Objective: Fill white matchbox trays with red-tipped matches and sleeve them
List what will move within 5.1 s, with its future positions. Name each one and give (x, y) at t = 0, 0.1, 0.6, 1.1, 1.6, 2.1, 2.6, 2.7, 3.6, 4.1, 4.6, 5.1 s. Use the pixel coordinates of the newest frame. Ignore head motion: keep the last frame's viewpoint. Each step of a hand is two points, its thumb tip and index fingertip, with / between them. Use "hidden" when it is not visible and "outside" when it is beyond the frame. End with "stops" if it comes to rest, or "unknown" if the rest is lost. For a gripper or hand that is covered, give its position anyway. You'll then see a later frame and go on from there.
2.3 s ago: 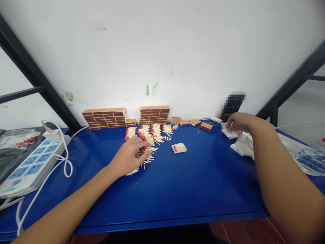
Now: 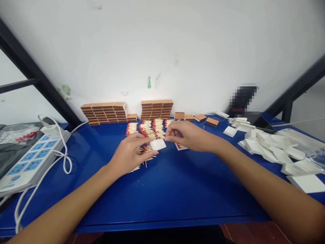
red-tipped match: (162, 139) (159, 144) hidden hidden hidden hidden hidden hidden hidden hidden hidden hidden
right hand: (166, 139)/(169, 140) (163, 144)/(165, 146) (180, 127)/(184, 128) (180, 131)/(184, 132) (162, 146)/(163, 148) (181, 134)/(186, 134) (174, 130)/(177, 131) (173, 129)/(176, 130) (175, 133)/(179, 136) (160, 144)/(162, 148) (161, 146)/(162, 148) (183, 127)/(185, 128)

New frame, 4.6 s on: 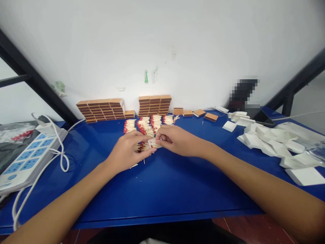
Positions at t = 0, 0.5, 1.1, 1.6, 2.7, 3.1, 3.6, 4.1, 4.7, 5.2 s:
right hand: (159, 142)/(160, 144) (181, 123)/(184, 124) (173, 126)/(175, 129) (173, 124)/(176, 127) (172, 130)/(176, 132) (174, 129)/(177, 132) (171, 131)/(174, 134) stops

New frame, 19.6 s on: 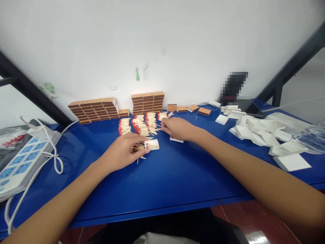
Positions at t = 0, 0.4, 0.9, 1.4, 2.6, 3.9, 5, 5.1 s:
white matchbox tray: (151, 144) (151, 145) (151, 145) (151, 144) (148, 140) (149, 142) (148, 140) (148, 139)
red-tipped match: hidden hidden (159, 124) (158, 124) (151, 132) (157, 135) hidden hidden
left hand: (149, 150)/(149, 141) (148, 150)/(150, 141) (148, 150)/(149, 141) (148, 149)/(148, 141) (146, 145)/(144, 138) (147, 147)/(146, 140) (146, 146)/(143, 139) (145, 145)/(142, 138)
right hand: (163, 128)/(165, 129) (163, 126)/(166, 127) (163, 121)/(165, 123) (162, 123)/(163, 124) (154, 130)/(156, 131) (161, 133)/(163, 134) (159, 127)/(162, 130) (157, 127)/(159, 130)

